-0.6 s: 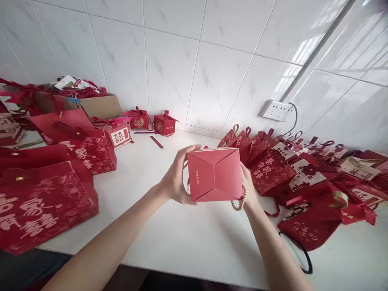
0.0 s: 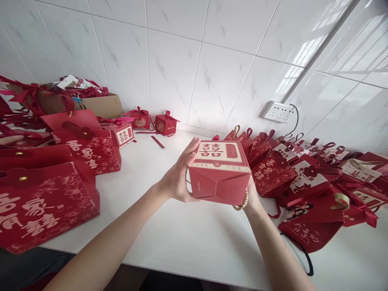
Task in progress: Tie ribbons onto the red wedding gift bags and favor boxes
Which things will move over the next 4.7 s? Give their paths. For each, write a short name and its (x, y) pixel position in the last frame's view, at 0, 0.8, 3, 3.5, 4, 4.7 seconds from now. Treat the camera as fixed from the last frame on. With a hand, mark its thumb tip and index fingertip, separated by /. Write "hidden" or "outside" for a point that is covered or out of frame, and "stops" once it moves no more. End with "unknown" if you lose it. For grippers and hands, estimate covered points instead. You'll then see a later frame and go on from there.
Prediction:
red favor box with cream double-happiness panel: (219, 171) (222, 169) (228, 172) stops
left hand: (208, 201)/(193, 154) (209, 193)/(201, 163) (200, 189)/(203, 157) (200, 189)/(203, 157) (200, 192)/(206, 161) (199, 194)/(206, 165)

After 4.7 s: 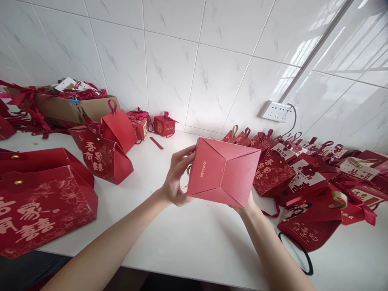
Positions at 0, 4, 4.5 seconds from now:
right hand: (230, 170)/(230, 177) (183, 199)/(181, 197) (123, 147)/(126, 149)

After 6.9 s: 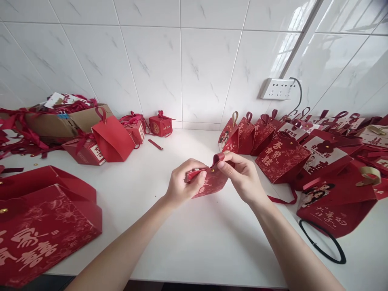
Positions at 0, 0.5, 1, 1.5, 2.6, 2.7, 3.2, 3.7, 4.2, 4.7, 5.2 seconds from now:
small red floral favor bag with ribbon loop: (209, 180) (208, 181) (207, 181) (208, 181) (207, 190) (209, 191) (212, 195) (216, 228) (206, 183) (203, 189) (202, 190)
left hand: (206, 173)/(208, 171) (208, 172)/(208, 173) (207, 172)/(207, 175) (207, 172)/(207, 173) (206, 171)/(207, 173) (206, 172)/(206, 175) (197, 168)/(211, 177) (221, 191)/(213, 180) (210, 172)/(201, 168) (204, 167)/(203, 168) (202, 166)/(200, 168)
right hand: (217, 163)/(215, 167) (218, 163)/(217, 167) (217, 166)/(215, 160) (220, 160)/(219, 162) (211, 166)/(210, 166) (214, 163)/(215, 166) (216, 166)/(217, 172) (229, 172)/(228, 171) (232, 152)/(223, 148) (213, 164)/(210, 165) (210, 165)/(208, 168)

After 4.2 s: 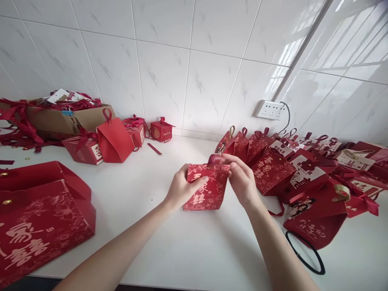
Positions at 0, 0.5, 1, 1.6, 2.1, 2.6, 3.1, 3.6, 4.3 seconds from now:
small red floral favor bag with ribbon loop: (206, 187) (203, 193) (201, 194) (201, 193) (201, 194) (203, 195) (202, 196) (201, 194) (207, 231)
left hand: (209, 178)/(200, 174) (204, 173)/(202, 174) (202, 172)/(200, 174) (202, 173)/(199, 175) (204, 175)/(201, 177) (207, 178)/(205, 180) (205, 177)/(204, 176) (203, 175)/(200, 175) (215, 191)/(216, 203)
right hand: (230, 161)/(222, 157) (212, 171)/(210, 172) (210, 172)/(207, 174) (209, 173)/(207, 173) (208, 174)/(209, 179) (210, 172)/(210, 179) (211, 171)/(210, 180) (209, 174)/(206, 174) (228, 174)/(229, 176)

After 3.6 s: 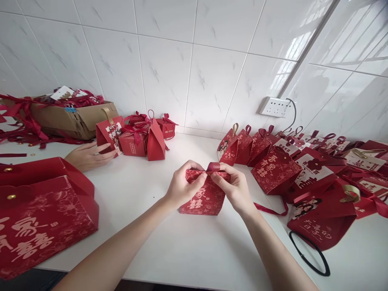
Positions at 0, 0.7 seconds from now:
small red floral favor bag with ribbon loop: (203, 193) (209, 230)
left hand: (204, 174)/(202, 174) (217, 190)/(218, 202)
right hand: (211, 173)/(207, 173) (230, 173)/(231, 175)

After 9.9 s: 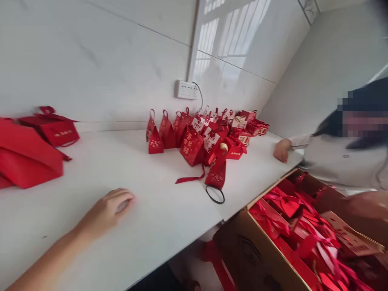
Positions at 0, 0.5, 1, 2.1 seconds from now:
left hand: (134, 199)/(132, 203) (128, 200)/(127, 206) (110, 199)/(100, 217) unknown

